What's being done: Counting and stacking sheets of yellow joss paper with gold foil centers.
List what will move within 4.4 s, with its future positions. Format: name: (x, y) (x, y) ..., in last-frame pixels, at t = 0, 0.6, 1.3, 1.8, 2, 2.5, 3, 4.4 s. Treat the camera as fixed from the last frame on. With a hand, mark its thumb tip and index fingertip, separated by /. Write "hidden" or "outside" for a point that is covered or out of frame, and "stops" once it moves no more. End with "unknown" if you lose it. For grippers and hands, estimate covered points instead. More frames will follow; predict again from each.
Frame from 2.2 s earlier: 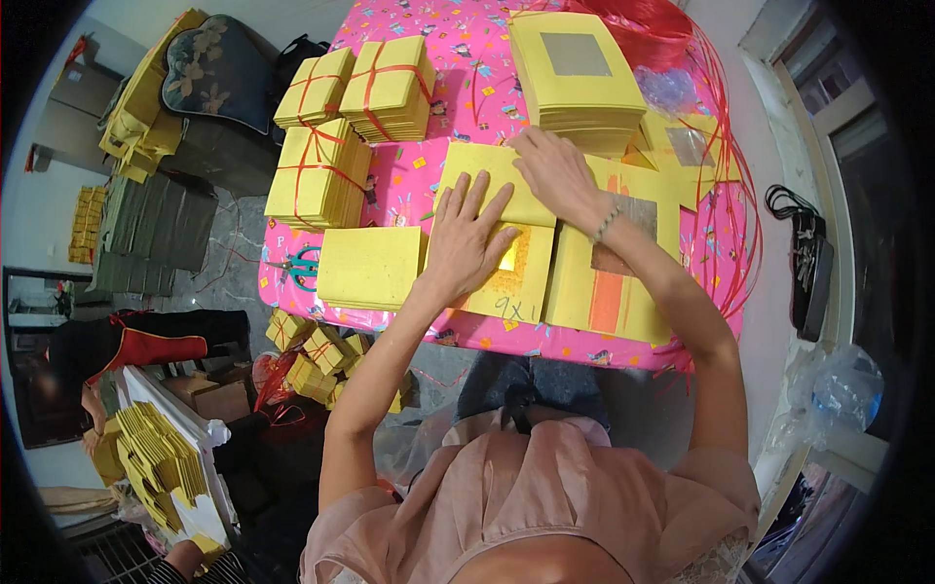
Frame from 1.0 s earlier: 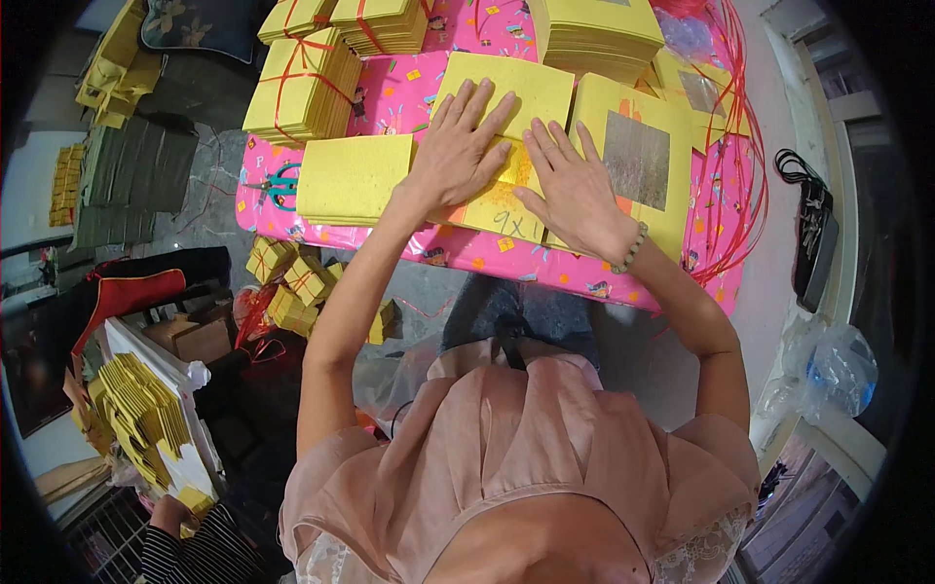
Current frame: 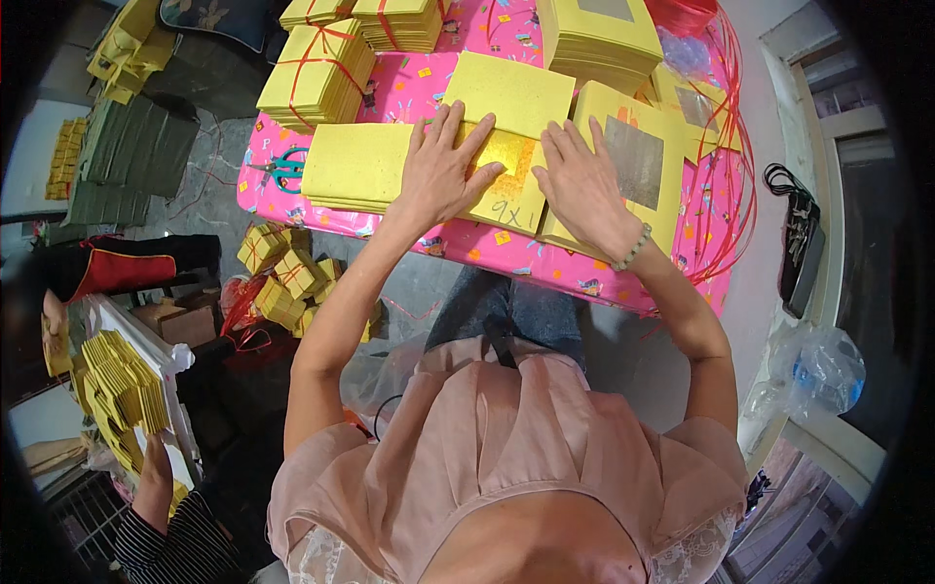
bunch of yellow gold-foil joss paper: (510, 95) (509, 93) (500, 87) (391, 123) (355, 151) (364, 163) (367, 165) (362, 160)
bunch of yellow gold-foil joss paper marked 9X: (507, 166) (507, 166) (507, 166) (507, 166) (507, 166) (507, 166) (507, 166) (491, 149)
left hand: (497, 167)/(491, 116) (496, 164)/(466, 112) (501, 102)/(493, 112) (376, 137)/(376, 135) (348, 169)/(333, 163) (356, 180)/(311, 176) (378, 177)/(358, 144) (439, 199)/(446, 182)
right hand: (540, 167)/(550, 134) (526, 151)/(523, 128) (528, 122)/(538, 123) (440, 90)/(450, 65) (385, 122)/(396, 98) (393, 141)/(402, 121) (395, 150)/(400, 129) (517, 207)/(534, 202)

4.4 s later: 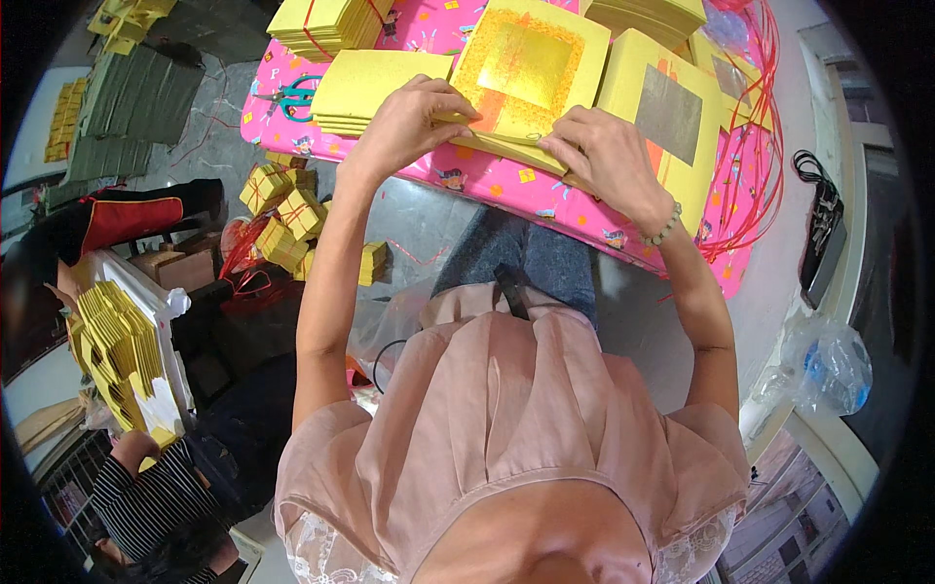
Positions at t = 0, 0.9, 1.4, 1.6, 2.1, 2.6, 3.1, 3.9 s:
bunch of yellow gold-foil joss paper marked 9X: (526, 79) (526, 75) (530, 64) (533, 60) (542, 34) (543, 32) (542, 33) (548, 26)
left hand: (462, 130)/(470, 112) (461, 123)/(473, 114) (475, 126)/(488, 106) (467, 119)/(483, 102) (526, 97)/(545, 37) (551, 91)/(552, 35) (551, 94)/(548, 40) (551, 99)/(551, 49)
right hand: (547, 144)/(564, 142) (549, 140)/(563, 138) (551, 142)/(565, 135) (543, 144)/(550, 124) (580, 37)/(584, 24) (577, 20)/(582, 10) (560, 22)/(560, 17) (562, 99)/(568, 59)

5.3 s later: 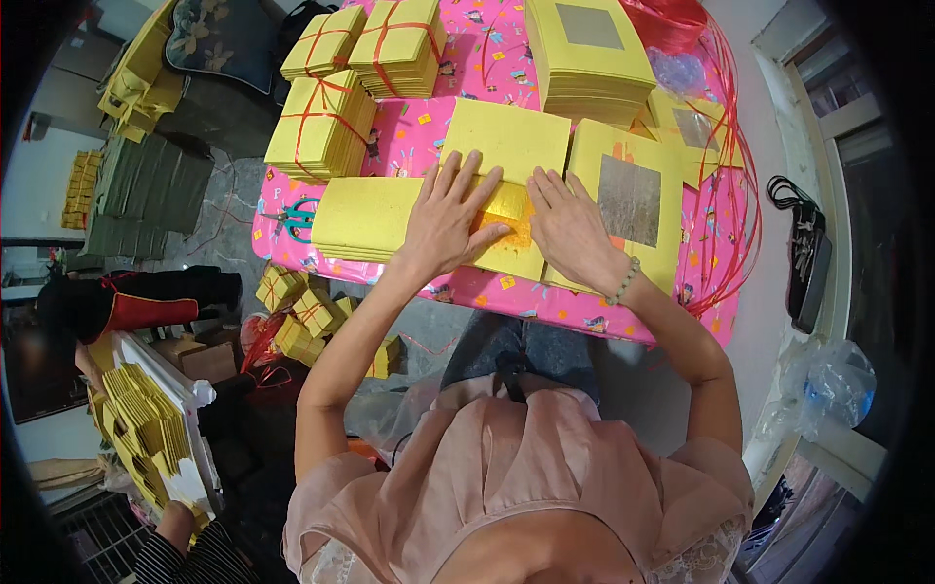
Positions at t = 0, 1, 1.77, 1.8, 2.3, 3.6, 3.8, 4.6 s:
bunch of yellow gold-foil joss paper marked 9X: (507, 143) (505, 143) (504, 139) (503, 140) (496, 133) (370, 215) (370, 218) (377, 218)
left hand: (508, 228)/(495, 168) (510, 222)/(483, 162) (494, 197)/(476, 165) (495, 196)/(478, 168) (484, 146)/(489, 156) (345, 228)/(322, 225) (346, 229)/(320, 226) (391, 235)/(386, 205)
right hand: (536, 219)/(538, 181) (547, 214)/(552, 183) (545, 177)/(548, 180) (544, 177)/(548, 180) (533, 174)/(544, 171) (396, 170)/(407, 169) (397, 172)/(411, 171) (401, 174)/(408, 164)

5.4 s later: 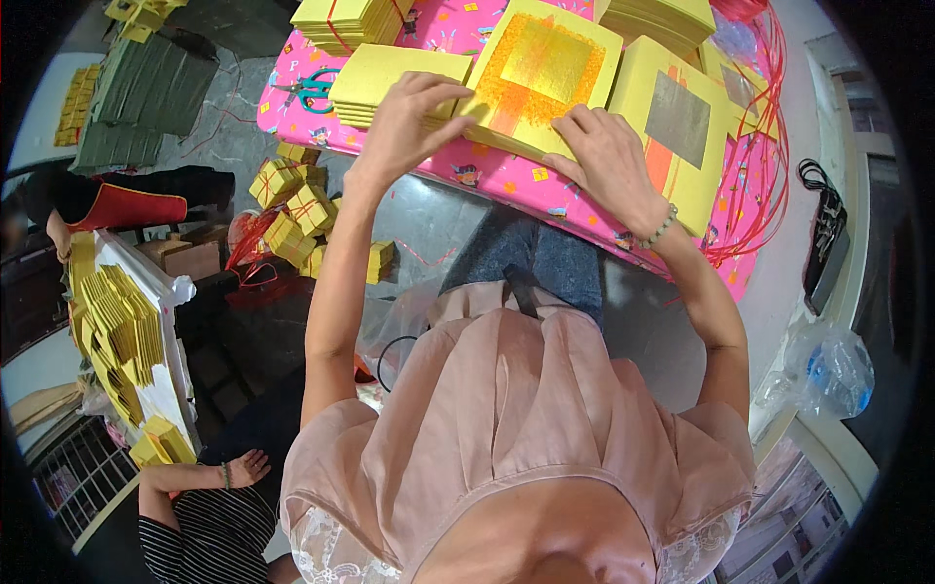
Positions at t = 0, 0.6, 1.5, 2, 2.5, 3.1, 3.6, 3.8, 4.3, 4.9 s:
bunch of yellow gold-foil joss paper: (542, 77) (545, 73) (544, 72) (545, 71) (544, 69) (560, 45) (559, 33) stops
left hand: (460, 114)/(462, 83) (472, 123)/(485, 106) (475, 120)/(486, 104) (480, 119)/(481, 106) (488, 121)/(485, 101) (521, 86)/(532, 36) (563, 91)/(570, 41) (566, 94)/(568, 45) stops
right hand: (552, 157)/(570, 135) (558, 140)/(574, 140) (560, 133)/(573, 129) (560, 130)/(573, 127) (562, 129)/(576, 126) (587, 68)/(589, 63) (591, 26)/(596, 27) (589, 29)/(595, 29) (578, 26)/(577, 24) (583, 26)/(586, 17)

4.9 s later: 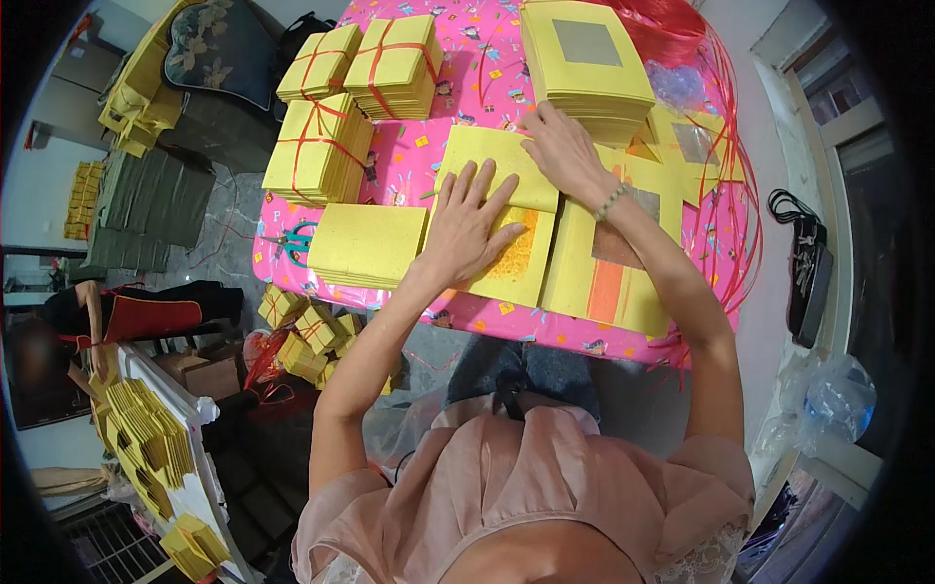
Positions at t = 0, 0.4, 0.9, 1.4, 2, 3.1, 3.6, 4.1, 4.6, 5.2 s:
bunch of yellow gold-foil joss paper: (500, 168) (501, 169) (500, 168) (502, 165) (502, 166) (507, 153) (506, 171) (432, 171) (363, 225) (365, 236)
left hand: (520, 227)/(514, 176) (522, 231)/(514, 178) (523, 235)/(514, 175) (503, 239)/(493, 181) (502, 240)/(495, 183) (520, 152)/(507, 155) (505, 192)/(501, 175) (382, 236)/(369, 221) (363, 278)/(332, 265) (358, 285)/(318, 275)
right hand: (525, 143)/(527, 130) (526, 200)/(533, 189) (520, 203)/(535, 192) (530, 208)/(537, 192) (511, 202)/(526, 188) (534, 186)/(553, 185) (546, 146)/(541, 118) (468, 148)/(462, 141) (378, 202)/(381, 195) (383, 208)/(388, 204)

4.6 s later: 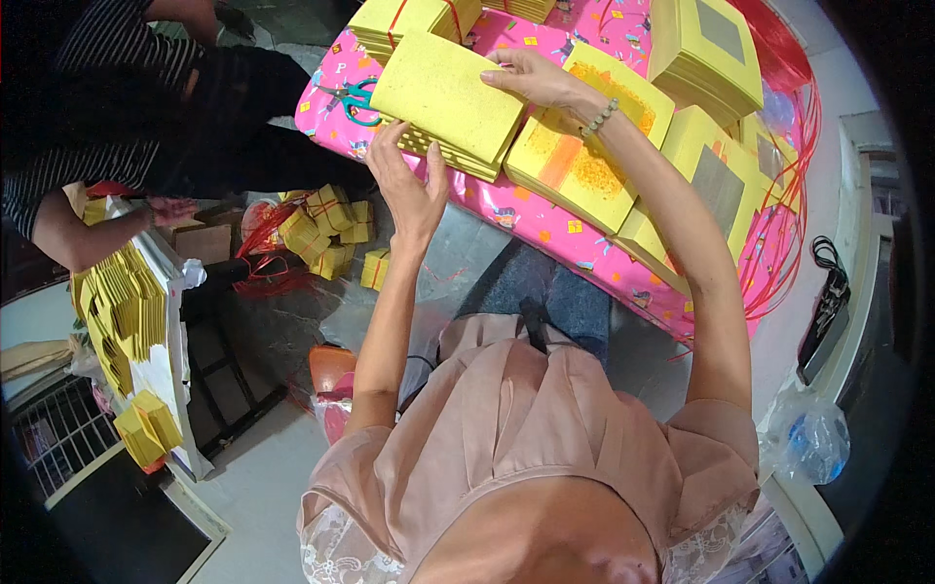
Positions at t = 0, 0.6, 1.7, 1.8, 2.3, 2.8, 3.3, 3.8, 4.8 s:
bunch of yellow gold-foil joss paper: (449, 96) (448, 107) (454, 116) (456, 117) (447, 105) stops
left hand: (434, 148)/(406, 123) (425, 155)/(384, 131) (451, 140)/(444, 105) (453, 140)/(447, 105) (440, 139)/(431, 100) (441, 168)/(431, 102) stops
right hand: (477, 77)/(475, 74) (474, 87)/(475, 87) (469, 94)/(477, 85) (474, 95)/(483, 89) (510, 237)/(507, 214) (492, 236)/(497, 193) (484, 226)/(483, 178) (482, 226)/(486, 172) (475, 223)/(484, 163)

